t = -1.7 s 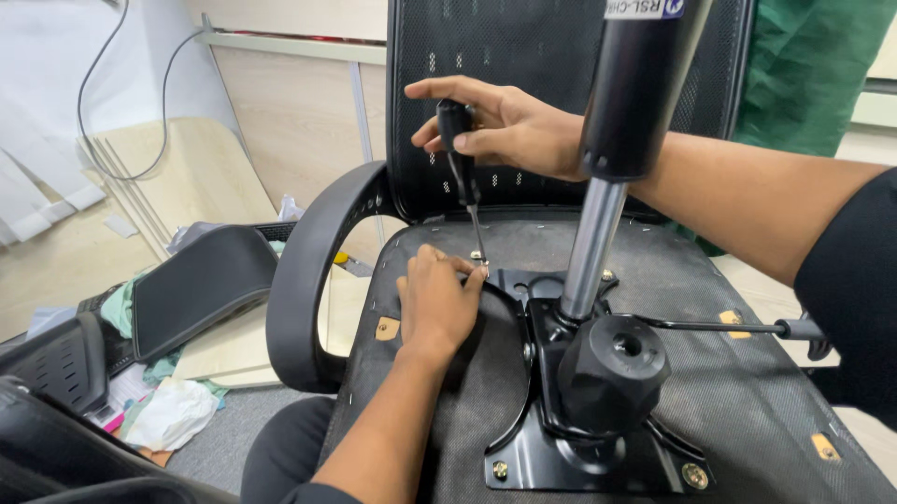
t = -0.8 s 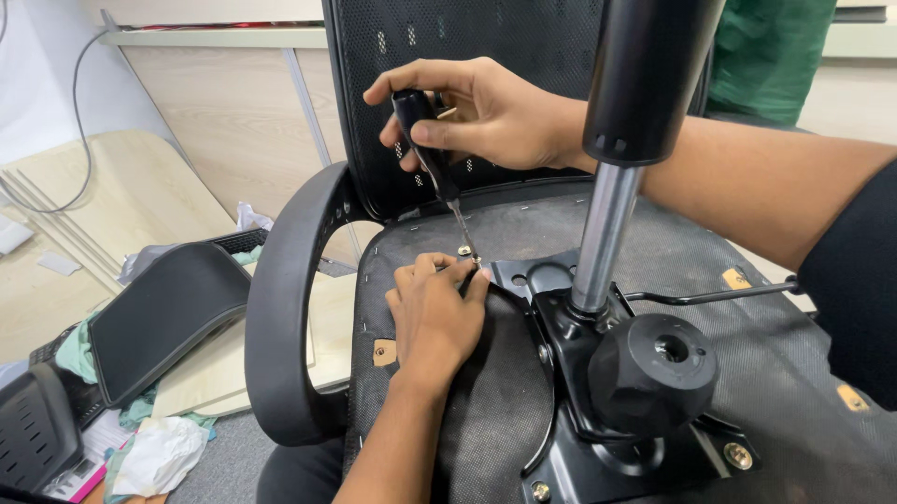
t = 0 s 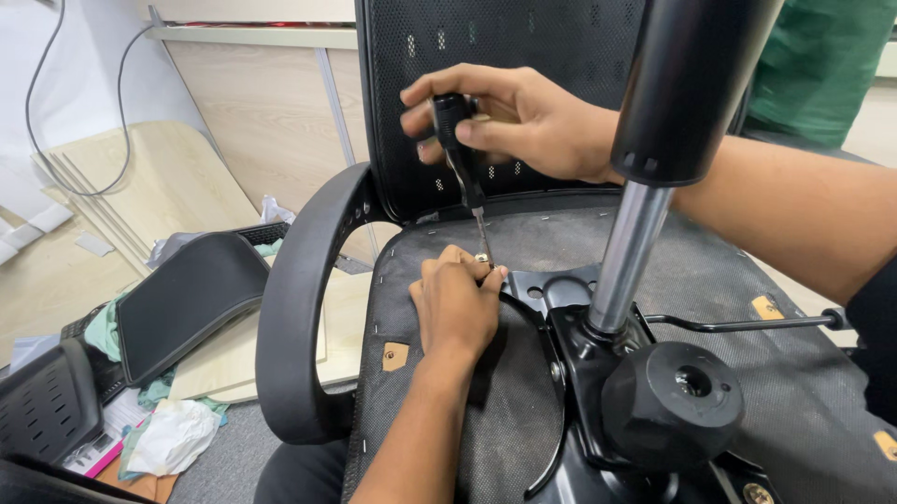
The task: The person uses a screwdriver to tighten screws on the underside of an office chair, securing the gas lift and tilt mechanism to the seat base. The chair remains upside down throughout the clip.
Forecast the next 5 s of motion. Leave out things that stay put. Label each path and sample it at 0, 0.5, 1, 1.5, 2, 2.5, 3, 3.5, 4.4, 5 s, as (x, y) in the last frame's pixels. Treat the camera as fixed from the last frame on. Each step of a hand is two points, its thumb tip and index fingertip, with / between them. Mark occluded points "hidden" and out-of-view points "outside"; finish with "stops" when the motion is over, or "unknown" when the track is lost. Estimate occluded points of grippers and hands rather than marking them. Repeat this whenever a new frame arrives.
black-handled screwdriver: (467, 178) (468, 184) (475, 170) (475, 167) (472, 175) (483, 177) (478, 174) (498, 174) (477, 178) (501, 164)
left hand: (504, 270)/(493, 280) (504, 272)/(492, 267) (500, 268)/(489, 270) (504, 263)/(486, 258) (500, 270)/(491, 263) (493, 267)/(494, 263) (506, 270)/(488, 268) (503, 270)/(491, 268) (502, 268)/(495, 264) (504, 266)/(488, 269)
right hand: (456, 134)/(413, 101) (442, 161)/(417, 126) (460, 139)/(422, 100) (458, 121)/(415, 79) (448, 147)/(414, 110) (480, 156)/(433, 117) (460, 153)/(441, 133) (474, 142)/(459, 131) (458, 157)/(438, 125) (491, 135)/(454, 106)

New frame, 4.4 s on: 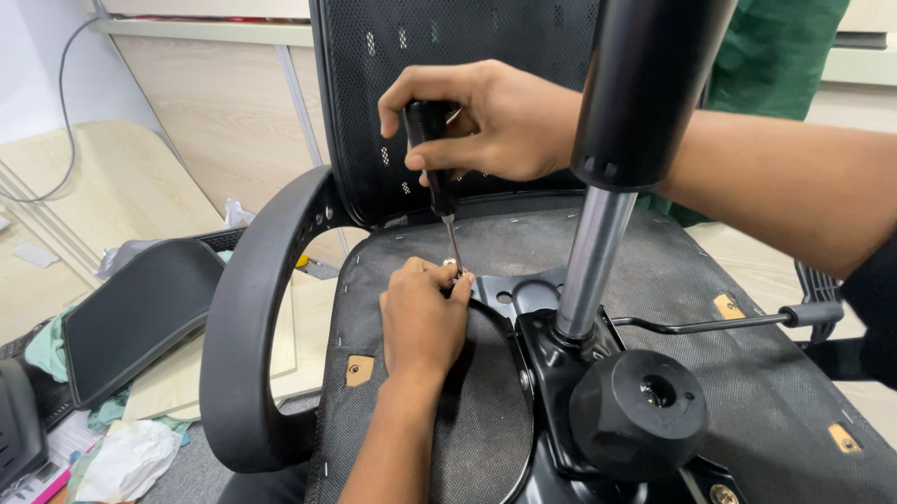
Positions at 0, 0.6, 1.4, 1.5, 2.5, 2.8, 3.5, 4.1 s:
black-handled screwdriver: (439, 185) (462, 171) (451, 174) (451, 177) (457, 171) (467, 167) (467, 172) (458, 172)
right hand: (418, 163)/(396, 130) (450, 142)/(412, 111) (425, 146)/(410, 122) (420, 148)/(411, 129) (435, 143)/(418, 131) (453, 129)/(441, 107) (473, 185)/(464, 171) (447, 173)/(445, 155)

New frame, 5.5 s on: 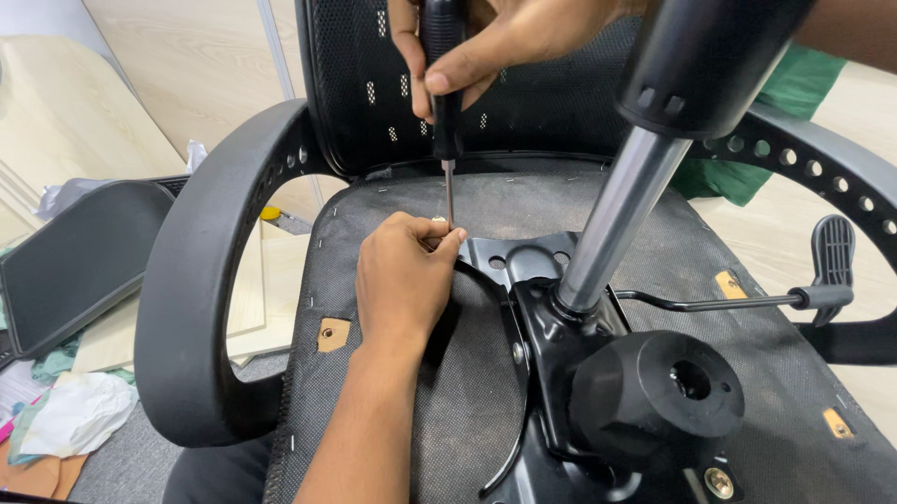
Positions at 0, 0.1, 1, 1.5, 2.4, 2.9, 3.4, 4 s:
black-handled screwdriver: (446, 115) (439, 116) (433, 117) (451, 116) (437, 124) (416, 116) (412, 125) (421, 124)
left hand: (461, 231)/(449, 235) (464, 234)/(446, 233) (466, 238)/(444, 237) (460, 244)/(449, 242) (493, 112)/(471, 154) (466, 120)/(411, 148) (450, 95)/(449, 128) (468, 115)/(458, 136)
right hand: (410, 87)/(411, 76) (406, 87)/(410, 76) (391, 91)/(399, 80) (416, 65)/(430, 61) (403, 98)/(434, 67) (397, 59)/(331, 25) (368, 84)/(360, 45) (386, 60)/(350, 42)

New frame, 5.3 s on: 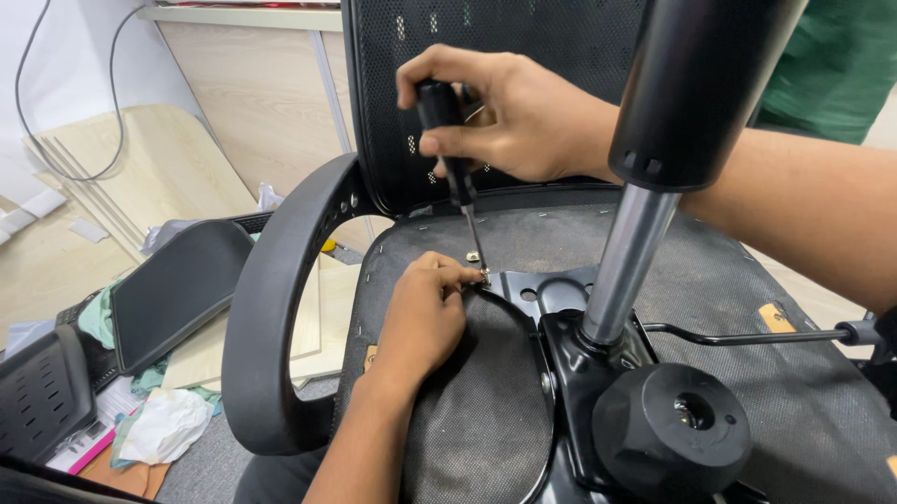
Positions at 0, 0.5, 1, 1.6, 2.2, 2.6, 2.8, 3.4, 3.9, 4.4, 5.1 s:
black-handled screwdriver: (457, 171) (460, 169) (467, 170) (447, 183) (544, 185) (694, 208) (740, 242) (669, 323) (491, 262) (490, 300) (530, 345)
black mesh office chair: (561, 336) (561, 336) (561, 336) (561, 336) (561, 336) (561, 336) (561, 336) (561, 336) (561, 336) (570, 330) (591, 345)
small brass screw: (485, 276) (483, 279) (485, 282) (484, 296) (474, 411) stops
left hand: (450, 291)/(473, 282) (451, 298)/(477, 281) (450, 304)/(476, 283) (453, 303)/(477, 282) (453, 342)/(452, 305) (446, 458)/(433, 403) outside outside (439, 363)/(381, 302) (321, 414)/(225, 398) (374, 496)/outside
right hand: (426, 154)/(404, 109) (450, 123)/(403, 89) (438, 121)/(434, 92) (414, 160)/(388, 115) (549, 121)/(572, 91) (739, 155)/(781, 130) (801, 159)/(839, 136) (627, 276)/(681, 217) (459, 253)/(470, 228) (471, 283)/(506, 250) (525, 327)/(539, 287)

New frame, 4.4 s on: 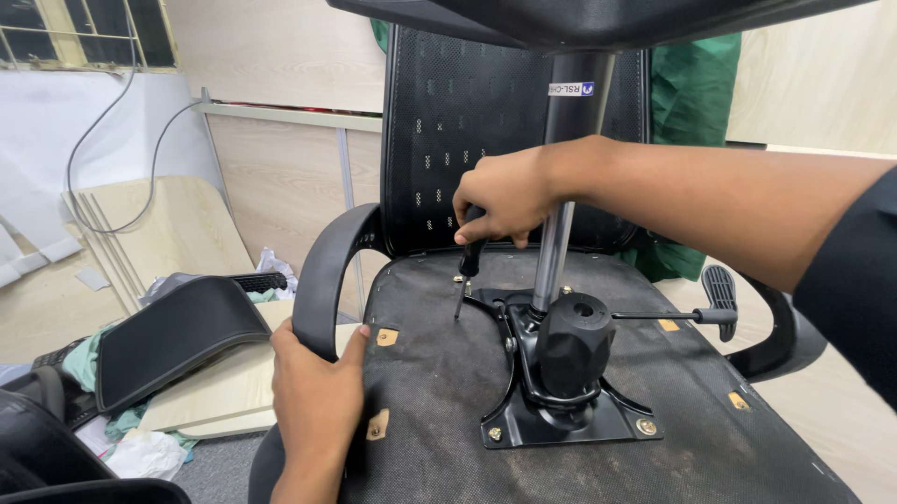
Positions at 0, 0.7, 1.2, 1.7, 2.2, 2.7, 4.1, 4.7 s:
black-handled screwdriver: (471, 258) (491, 276) (521, 282) (525, 281) (529, 284) (521, 277) (491, 249) (488, 249)
small brass screw: (468, 287) (468, 287) (468, 287) (468, 287) (468, 287) (468, 287) (460, 327) (460, 324)
left hand: (362, 331)/(297, 323) (389, 392)/(329, 403) (499, 452)/(471, 413) (473, 461)/(472, 413) (454, 335)/(430, 320) (445, 330)/(442, 327) (472, 327)/(471, 321) (469, 324)/(471, 316)
right hand: (462, 240)/(480, 235) (489, 257)/(497, 251) (508, 252)/(521, 247) (506, 246)/(511, 247) (532, 288)/(538, 270) (520, 280)/(537, 262) (495, 253)/(501, 235) (489, 252)/(493, 235)

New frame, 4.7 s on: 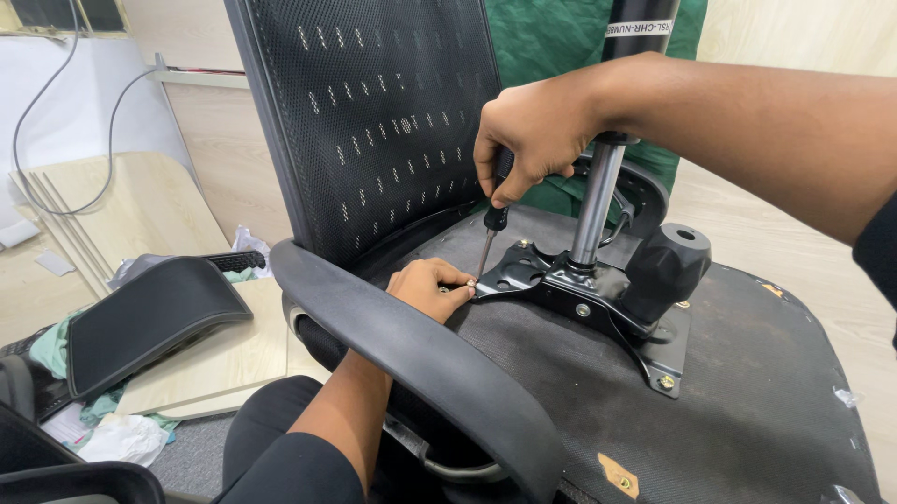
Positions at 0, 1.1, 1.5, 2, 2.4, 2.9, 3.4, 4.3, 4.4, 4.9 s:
black-handled screwdriver: (498, 210) (466, 214) (460, 212) (459, 210) (465, 211) (464, 212) (473, 214) (474, 218) (472, 217) (467, 211)
small brass screw: (474, 287) (462, 288) (457, 288) (454, 290) (457, 288) (456, 293) (457, 290) stops
left hand: (473, 291)/(473, 283) (474, 291)/(465, 287) (477, 292)/(470, 286) (474, 273)/(473, 275) (466, 288)/(476, 268) (475, 282)/(474, 275) (474, 280)/(476, 277) (472, 290)/(476, 273) stops
right hand: (500, 213)/(503, 195) (481, 218)/(465, 204) (467, 216)/(486, 193) (472, 197)/(454, 184) (483, 213)/(470, 203) (473, 211)/(478, 189) (485, 216)/(473, 204) (482, 212)/(469, 204) (483, 219)/(470, 204) (457, 200)/(483, 183)

